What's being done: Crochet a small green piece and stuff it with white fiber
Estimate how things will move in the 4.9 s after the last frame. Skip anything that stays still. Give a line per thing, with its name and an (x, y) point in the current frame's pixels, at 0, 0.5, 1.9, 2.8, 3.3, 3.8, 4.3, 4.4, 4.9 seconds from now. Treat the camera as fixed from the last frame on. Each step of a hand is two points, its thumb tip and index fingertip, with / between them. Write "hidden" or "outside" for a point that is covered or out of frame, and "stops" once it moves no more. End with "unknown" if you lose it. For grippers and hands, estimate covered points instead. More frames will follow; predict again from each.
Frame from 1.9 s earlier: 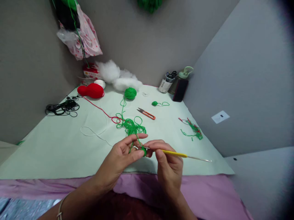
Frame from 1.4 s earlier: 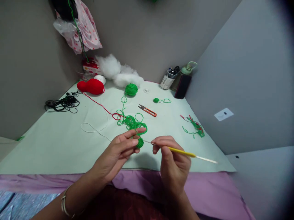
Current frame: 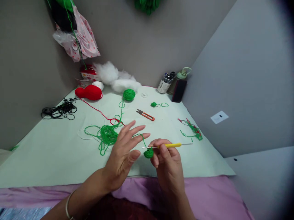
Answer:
yellow-handled crochet hook: (171, 145) (171, 143) (176, 152) (175, 147) (167, 177) (154, 178) (174, 148) (174, 147) (159, 181)
small green crochet piece in progress: (149, 153) (146, 151) (145, 152) (143, 152) (142, 151) (138, 150) (145, 152) (143, 152) (139, 152)
left hand: (143, 148)/(151, 137) (148, 151)/(146, 132) (149, 150)/(149, 137) (144, 149)/(146, 140) (144, 147)/(145, 135) (145, 148)/(146, 136) (146, 149)/(148, 139) (145, 150)/(147, 139) (146, 152)/(146, 137)
right hand: (161, 143)/(154, 145) (162, 140)/(155, 145) (159, 146)/(153, 148) (162, 145)/(154, 148) (150, 157)/(143, 152) (146, 157)/(139, 151) (159, 146)/(152, 147) (162, 146)/(153, 148) (146, 158)/(140, 153)

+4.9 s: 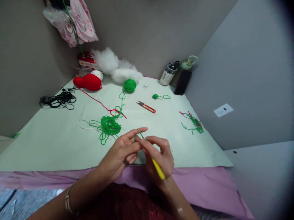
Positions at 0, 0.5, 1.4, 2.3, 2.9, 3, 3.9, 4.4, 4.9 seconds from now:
yellow-handled crochet hook: (158, 169) (164, 163) (171, 136) (173, 156) (175, 147) (167, 160) (169, 136) (173, 137) (159, 168)
left hand: (147, 142)/(147, 128) (147, 138)/(147, 127) (146, 141)/(148, 131) (144, 143)/(145, 132) (148, 140)/(148, 128) (148, 139)/(147, 127) (144, 142)/(150, 134) (146, 142)/(148, 133) (146, 142)/(144, 128)
right hand: (146, 147)/(140, 142) (147, 145)/(142, 140) (161, 135)/(154, 138) (153, 148)/(145, 146) (155, 140)/(149, 139) (148, 146)/(142, 141) (161, 134)/(155, 139) (161, 135)/(153, 140) (145, 150)/(140, 144)

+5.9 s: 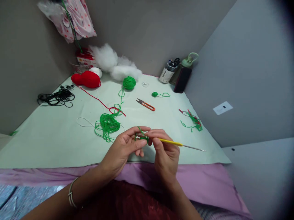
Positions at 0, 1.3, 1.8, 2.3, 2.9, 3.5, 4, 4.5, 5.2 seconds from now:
yellow-handled crochet hook: (170, 142) (183, 150) (165, 160) (173, 135) (175, 156) (177, 137) (152, 167) (168, 151) (173, 134)
small green crochet piece in progress: (145, 140) (141, 136) (143, 140) (144, 140) (142, 137) (145, 141) (139, 140) (142, 138) (144, 141)
left hand: (149, 139)/(150, 129) (145, 135)/(146, 125) (146, 134)/(149, 129) (145, 137)/(147, 129) (144, 135)/(145, 125) (148, 138)/(147, 125) (147, 139)/(144, 123) (147, 138)/(145, 124) (147, 137)/(148, 128)
right hand: (155, 136)/(149, 137) (162, 142)/(154, 140) (150, 143)/(145, 138) (162, 133)/(154, 135) (155, 144)/(149, 139) (164, 134)/(156, 136) (146, 146)/(139, 140) (149, 141)/(142, 137) (162, 133)/(154, 136)

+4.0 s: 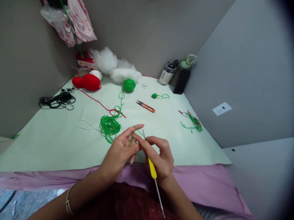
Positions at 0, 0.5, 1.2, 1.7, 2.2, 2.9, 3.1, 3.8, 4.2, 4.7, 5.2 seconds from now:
yellow-handled crochet hook: (153, 169) (168, 153) (173, 136) (154, 169) (173, 147) (171, 138) (173, 136) (172, 158) (179, 150) (174, 138) (172, 139)
left hand: (147, 141)/(144, 125) (147, 140)/(146, 126) (147, 140)/(148, 130) (147, 141)/(144, 126) (149, 141)/(148, 128) (145, 139)/(148, 131) (145, 140)/(148, 132) (142, 143)/(146, 134) (142, 137)/(145, 128) (146, 143)/(149, 130) (146, 143)/(148, 127)
right hand: (147, 148)/(140, 142) (149, 143)/(143, 139) (162, 135)/(154, 138) (146, 149)/(140, 144) (152, 142)/(146, 139) (158, 135)/(151, 136) (162, 134)/(154, 138) (151, 149)/(144, 145) (160, 144)/(153, 141) (163, 135)/(156, 138) (160, 137)/(153, 139)

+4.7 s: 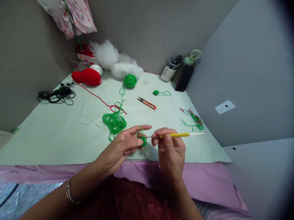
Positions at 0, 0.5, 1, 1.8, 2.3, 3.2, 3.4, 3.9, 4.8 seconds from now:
yellow-handled crochet hook: (176, 135) (174, 136) (167, 136) (173, 140) (176, 138) (171, 130) (171, 130) (170, 133) (172, 131)
small green crochet piece in progress: (143, 142) (143, 142) (139, 140) (144, 139) (141, 135) (144, 137) (144, 136) (144, 138) (141, 139)
left hand: (147, 139)/(151, 127) (148, 140)/(150, 124) (143, 137)/(149, 125) (147, 139)/(149, 126) (145, 132)/(144, 120) (146, 136)/(147, 125) (145, 136)/(147, 125) (147, 137)/(146, 122) (144, 138)/(145, 123)
right hand: (165, 132)/(158, 134) (162, 134)/(155, 135) (160, 132)/(153, 134) (157, 134)/(149, 134) (160, 134)/(151, 134) (163, 127)/(156, 130) (163, 127)/(157, 131) (158, 130)/(151, 132) (161, 129)/(155, 135)

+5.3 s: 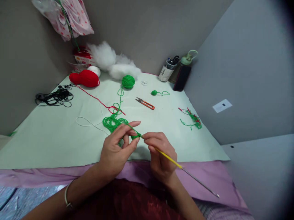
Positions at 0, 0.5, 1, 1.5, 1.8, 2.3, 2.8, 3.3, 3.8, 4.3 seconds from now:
yellow-handled crochet hook: (169, 158) (173, 159) (177, 137) (150, 165) (173, 138) (170, 133) (170, 133) (178, 138) (154, 171) (175, 138)
small green crochet piece in progress: (136, 137) (141, 138) (139, 137) (137, 137) (139, 137) (137, 139) (142, 138) (139, 137) stops
left hand: (139, 137)/(140, 124) (144, 138)/(142, 124) (142, 134)/(144, 122) (144, 132)/(145, 123) (144, 135)/(144, 121) (142, 137)/(148, 127) (144, 135)/(147, 126) (143, 136)/(145, 127) (144, 136)/(142, 121) (141, 134)/(141, 122)
right hand: (150, 145)/(142, 144) (152, 146)/(145, 141) (160, 134)/(153, 137) (144, 143)/(137, 137) (156, 134)/(151, 136) (161, 131)/(155, 134) (160, 130)/(153, 133) (161, 135)/(152, 136) (141, 146)/(135, 141) (156, 134)/(150, 135)

